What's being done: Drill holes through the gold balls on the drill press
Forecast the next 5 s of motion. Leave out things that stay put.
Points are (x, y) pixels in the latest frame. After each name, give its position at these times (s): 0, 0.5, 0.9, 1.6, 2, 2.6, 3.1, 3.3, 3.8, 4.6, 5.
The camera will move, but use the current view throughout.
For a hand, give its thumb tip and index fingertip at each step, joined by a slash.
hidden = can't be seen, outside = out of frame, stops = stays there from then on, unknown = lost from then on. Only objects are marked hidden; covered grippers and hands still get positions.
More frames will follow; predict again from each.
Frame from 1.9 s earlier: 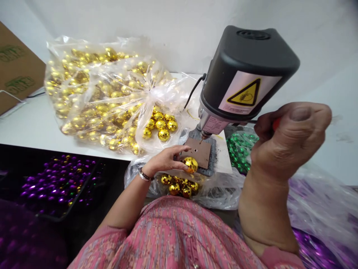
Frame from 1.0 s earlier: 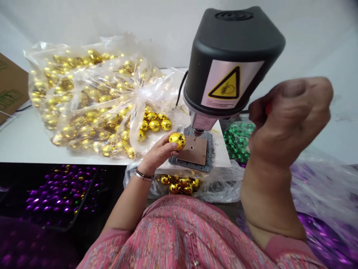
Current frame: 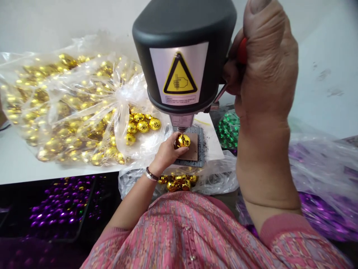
drill press lever with red handle: (242, 51) (239, 89) (237, 142) (222, 139) (217, 139) (234, 108) (232, 115) (233, 115) (232, 115) (243, 50) (242, 50)
gold ball: (183, 141) (182, 142) (181, 143) (178, 143) (177, 144) (167, 159) (166, 190) (166, 190) (166, 190) hidden hidden
gold ball: (155, 124) (155, 124) (155, 124) (155, 124) (155, 124) (155, 124) (155, 124) (156, 123) (154, 132) (177, 140) (184, 141)
left hand: (186, 147)/(182, 135) (186, 149)/(183, 136) (186, 148)/(184, 137) (186, 150)/(186, 138) (187, 150)/(186, 138) (177, 166)/(179, 147) (146, 124)/(149, 121) (155, 119)/(156, 123) (153, 132)/(155, 122) (181, 146)/(177, 134) (185, 149)/(185, 134)
right hand: outside/(239, 45) (251, 51)/(240, 83) (216, 136)/(213, 137) (213, 143)/(213, 147) (211, 146)/(212, 149) (254, 88)/(234, 99) (245, 101)/(236, 102) (238, 103)/(234, 104) (245, 101)/(230, 105) outside/(235, 55) outside/(235, 55)

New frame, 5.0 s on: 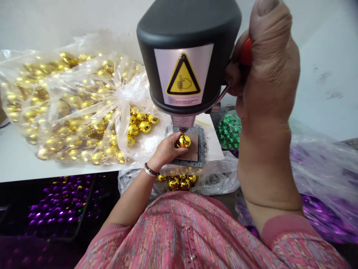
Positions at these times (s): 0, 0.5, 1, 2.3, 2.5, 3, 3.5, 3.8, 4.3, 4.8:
drill press lever with red handle: (246, 52) (236, 115) (236, 145) (236, 106) (236, 106) (238, 104) (246, 57) (244, 53) (242, 54) (259, 89)
gold ball: (185, 141) (184, 142) (184, 142) (172, 158) (170, 174) hidden hidden hidden hidden hidden
gold ball: (145, 126) (145, 126) (145, 126) (145, 126) (145, 126) (149, 127) (168, 139) (175, 138) (183, 141) (183, 142)
left hand: (186, 149)/(185, 134) (186, 150)/(186, 137) (186, 150)/(186, 138) (175, 168)/(176, 151) (166, 164)/(165, 146) (154, 129)/(149, 124) (174, 145)/(175, 135) (180, 141)/(179, 137) (186, 148)/(183, 134) (186, 150)/(184, 135)
right hand: outside/(238, 57) (235, 101)/(231, 106) (214, 141)/(216, 144) (251, 82)/(238, 94) (249, 83)/(242, 91) (251, 88)/(238, 91) (252, 19)/(246, 55) (249, 10)/(250, 48) (254, 9)/(254, 51) (239, 87)/(236, 92)

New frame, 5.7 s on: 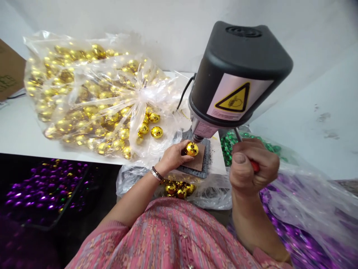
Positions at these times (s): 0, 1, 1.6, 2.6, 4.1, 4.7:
drill press lever with red handle: (253, 164) (263, 138) (265, 136) (264, 135) (279, 86) (269, 154)
gold ball: (192, 149) (190, 152) (163, 199) hidden hidden hidden
gold ball: (157, 132) (157, 132) (152, 135) (163, 140) (199, 149) (193, 148)
left hand: (192, 157)/(193, 143) (190, 160)/(193, 145) (161, 138)/(161, 133) (163, 143)/(161, 129) (192, 155)/(195, 144) (192, 157)/(194, 145)
right hand: (231, 154)/(234, 159) (281, 130)/(260, 132) (290, 124)/(269, 125) (275, 126)/(258, 127) (307, 49)/(280, 80) (244, 146)/(244, 144)

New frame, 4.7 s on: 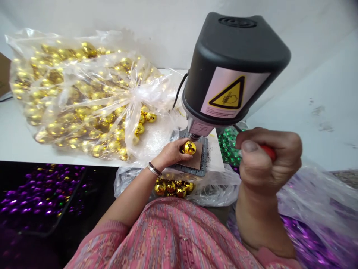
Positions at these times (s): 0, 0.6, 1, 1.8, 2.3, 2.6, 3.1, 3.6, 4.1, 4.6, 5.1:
drill press lever with red handle: (267, 152) (247, 164) (236, 160) (267, 124) (265, 131) (264, 133) (280, 88) (278, 79) (277, 80) (271, 117) (254, 162)
gold ball: (190, 148) (188, 149) (186, 149) (165, 186) (170, 198) (170, 198) hidden hidden hidden hidden hidden
gold ball: hidden hidden hidden hidden (134, 137) (153, 136) (175, 148) (182, 145) (187, 146) (189, 148) (190, 149)
left hand: (190, 156)/(192, 144) (191, 156)/(193, 145) (191, 156)/(192, 145) (174, 172)/(178, 153) (138, 142)/(134, 137) (157, 140)/(154, 129) (182, 156)/(176, 139) (188, 148)/(184, 143) (191, 153)/(189, 141) (191, 155)/(191, 144) (192, 156)/(192, 146)
right hand: (242, 145)/(242, 142) (228, 154)/(231, 158) (224, 157)/(227, 162) (298, 105)/(268, 114) (296, 119)/(270, 121) (289, 123)/(267, 122) (320, 51)/(275, 92) (309, 34)/(273, 77) (303, 39)/(283, 76) (287, 95)/(271, 112) (229, 150)/(232, 155)

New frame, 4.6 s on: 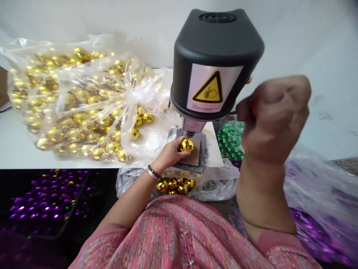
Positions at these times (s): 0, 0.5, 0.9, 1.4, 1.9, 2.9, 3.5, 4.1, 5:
drill press lever with red handle: (255, 109) (244, 154) (238, 158) (232, 160) (252, 108) (251, 115) (255, 109) (258, 71) (264, 109)
gold ball: (187, 146) (187, 146) (187, 146) (188, 146) (183, 155) hidden hidden hidden hidden
gold ball: (135, 133) (135, 133) (135, 133) (135, 133) (135, 133) (152, 129) (164, 138) (178, 144) (187, 146)
left hand: (189, 153)/(189, 142) (190, 153)/(190, 143) (189, 153)/(190, 143) (189, 154)/(189, 145) (182, 166)/(186, 150) (153, 127)/(148, 126) (156, 132)/(164, 134) (184, 146)/(180, 140) (190, 153)/(189, 140)
right hand: (266, 86)/(255, 104) (221, 144)/(224, 149) (218, 147)/(225, 154) (217, 151)/(221, 157) (278, 75)/(259, 100) (270, 94)/(248, 111) (266, 81)/(243, 109) (272, 30)/(261, 68) (260, 100)/(251, 105)

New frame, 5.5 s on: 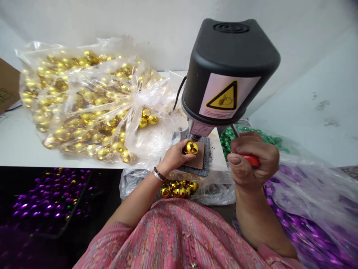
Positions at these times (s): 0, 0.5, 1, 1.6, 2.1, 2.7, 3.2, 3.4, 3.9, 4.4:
drill press lever with red handle: (251, 161) (246, 164) (251, 162) (266, 112) (267, 115) (267, 118) (275, 112) (274, 88) (272, 83) (273, 109)
gold ball: (192, 148) (192, 148) (192, 148) (155, 197) stops
gold ball: (143, 122) (143, 122) (143, 122) (143, 122) (151, 124) (171, 144) (188, 148) (190, 145) (191, 147) (193, 148)
left hand: (194, 155)/(193, 144) (194, 155)/(192, 144) (194, 156)/(193, 144) (155, 131)/(157, 128) (156, 129)/(155, 120) (177, 152)/(174, 135) (189, 153)/(187, 141) (190, 151)/(186, 138) (191, 154)/(190, 143) (192, 156)/(193, 141)
right hand: (228, 153)/(232, 155) (226, 153)/(231, 157) (236, 152)/(232, 154) (297, 90)/(266, 101) (293, 98)/(262, 107) (287, 103)/(263, 111) (295, 90)/(268, 106) (301, 50)/(282, 90) (294, 44)/(281, 84) (298, 85)/(269, 102)

